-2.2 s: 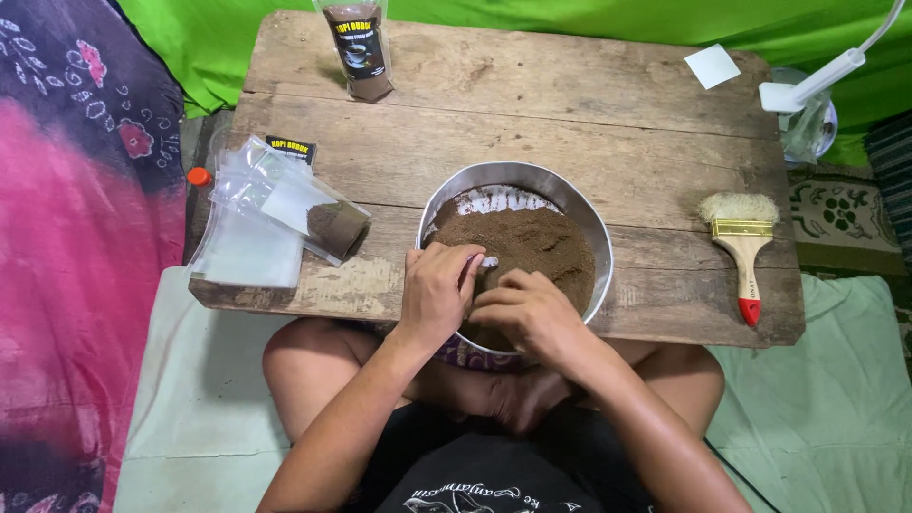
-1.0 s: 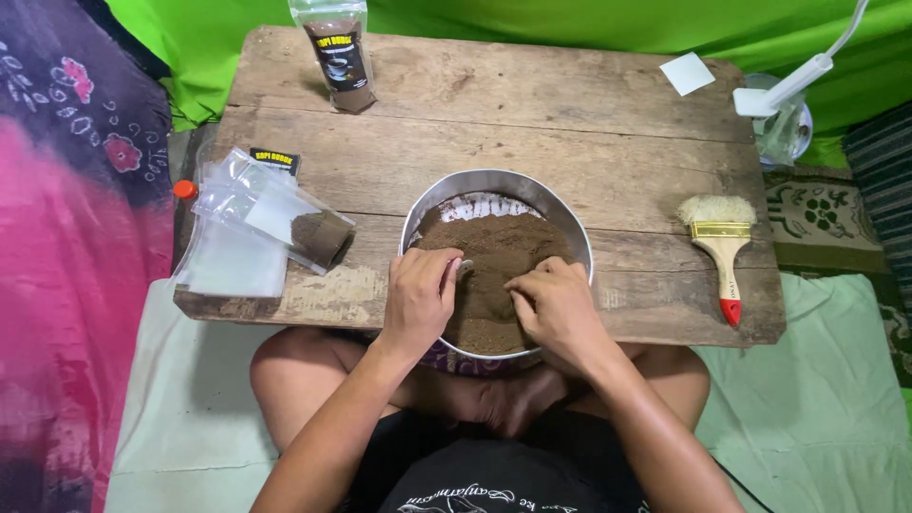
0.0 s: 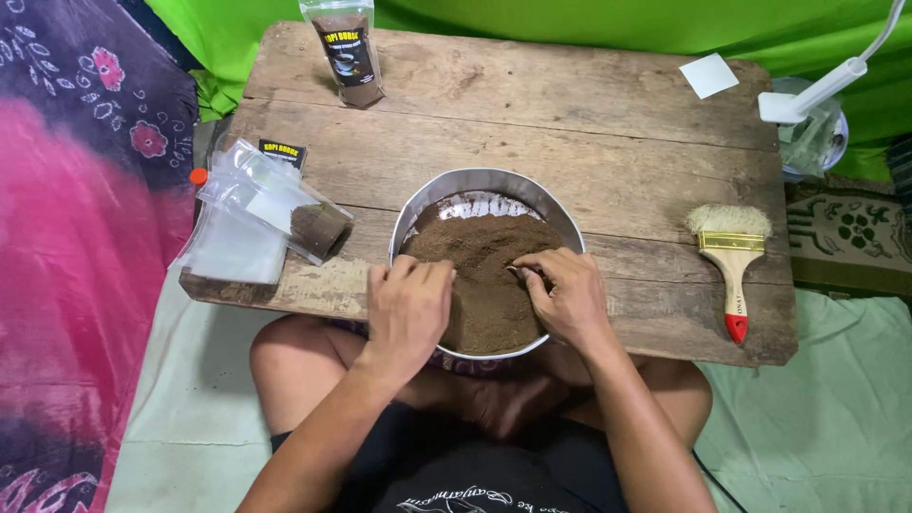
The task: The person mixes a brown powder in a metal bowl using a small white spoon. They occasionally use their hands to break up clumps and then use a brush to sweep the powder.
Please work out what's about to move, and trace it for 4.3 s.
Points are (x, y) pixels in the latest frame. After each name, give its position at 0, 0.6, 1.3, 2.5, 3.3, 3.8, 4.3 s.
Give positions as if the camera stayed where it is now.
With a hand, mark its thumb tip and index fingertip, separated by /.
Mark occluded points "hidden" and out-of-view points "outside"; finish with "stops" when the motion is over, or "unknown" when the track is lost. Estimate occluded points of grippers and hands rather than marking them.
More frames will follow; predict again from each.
small powder-coated spoon: (516, 269) (518, 271) (486, 261) (496, 308) (499, 301) (521, 287) (533, 287)
left hand: (451, 274)/(451, 275) (496, 295)/(496, 296) (448, 256)/(452, 253) stops
right hand: (523, 270)/(514, 266) (523, 269)/(517, 266) (496, 277)/(483, 275) (492, 315)/(496, 313) (504, 301)/(523, 305) (524, 285)/(540, 284) (535, 288)/(541, 278)

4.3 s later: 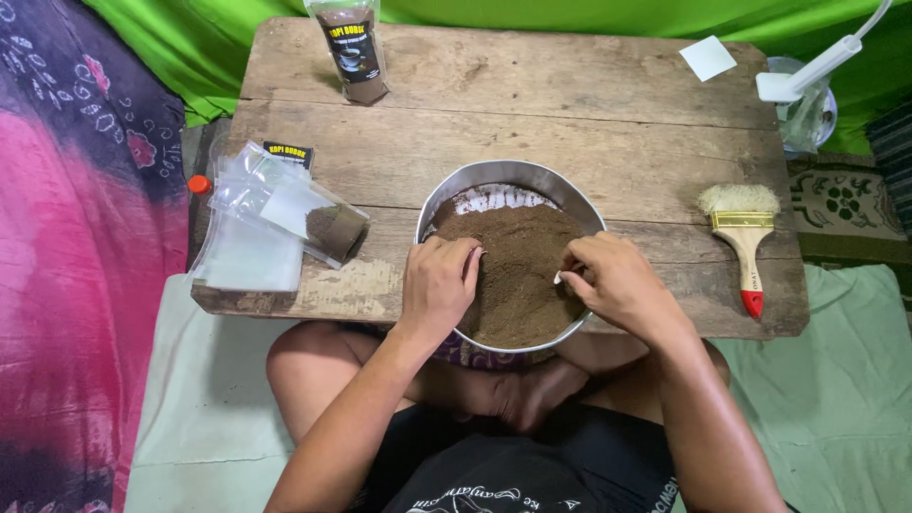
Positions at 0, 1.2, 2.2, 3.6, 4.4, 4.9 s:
small white plastic spoon: (480, 251) (480, 257) hidden hidden (496, 267) (495, 272)
small powder-coated spoon: (561, 276) (531, 288) (540, 276) (545, 274) (541, 276) (533, 272)
left hand: (478, 252)/(479, 250) (484, 258)/(487, 252) (486, 286)/(485, 296) (489, 299)/(490, 307) (492, 265)/(495, 262) (492, 266)/(492, 263)
right hand: (565, 278)/(569, 267) (525, 291)/(524, 292) (533, 277)/(532, 279) (542, 271)/(537, 274) (535, 279)/(538, 277) (528, 276)/(531, 270)

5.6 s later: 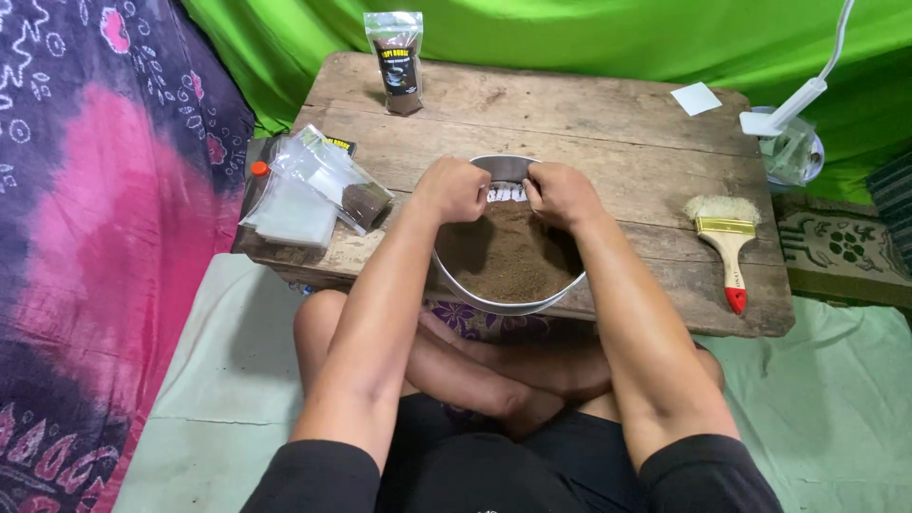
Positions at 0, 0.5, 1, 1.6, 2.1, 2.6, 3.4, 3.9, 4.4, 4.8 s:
small white plastic spoon: (480, 221) (466, 219) (464, 216) (456, 208) (452, 211) (448, 210) (472, 221) (487, 228) (523, 215) hidden
small powder-coated spoon: (523, 223) (513, 232) (507, 246) (500, 265) (494, 262) (476, 257) (522, 256) (551, 229) (561, 238) (561, 239)
left hand: (486, 191)/(480, 192) (464, 210)/(464, 211) (464, 208)/(465, 209) (441, 201)/(454, 203) (438, 210)/(448, 207) (435, 206)/(445, 205) (483, 245)/(485, 245) (483, 228)/(486, 225) (520, 214)/(523, 213) (475, 249)/(468, 255)
right hand: (525, 184)/(534, 187) (513, 228)/(513, 229) (529, 251)/(535, 253) (505, 264)/(500, 263) (494, 259)/(491, 257) (475, 250)/(472, 251) (519, 261)/(518, 256) (554, 234)/(551, 231) (560, 230)/(554, 239) (559, 230)/(554, 239)

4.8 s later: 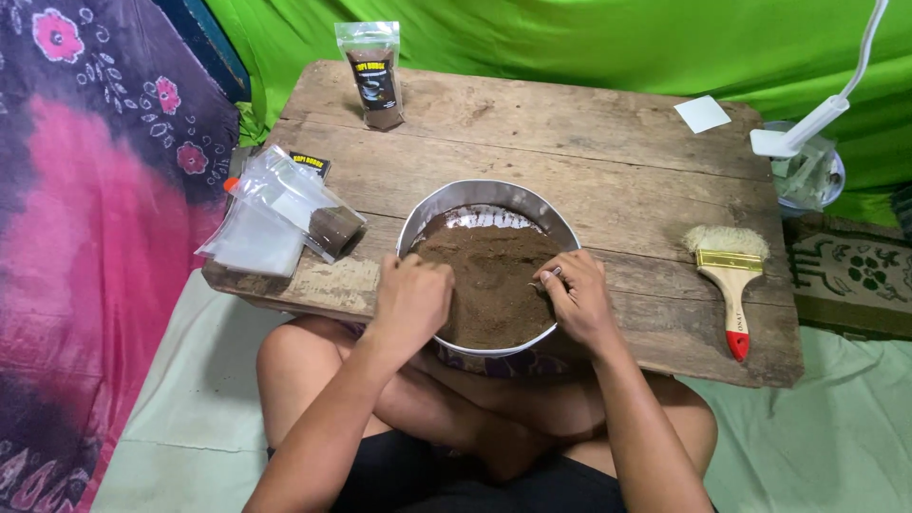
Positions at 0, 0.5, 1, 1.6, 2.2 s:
small white plastic spoon: hidden hidden hidden (475, 260) (433, 240)
left hand: (450, 287)/(443, 293) (491, 287)/(495, 288) (448, 280)/(448, 283) (472, 257)/(476, 255) (406, 238)/(419, 229)

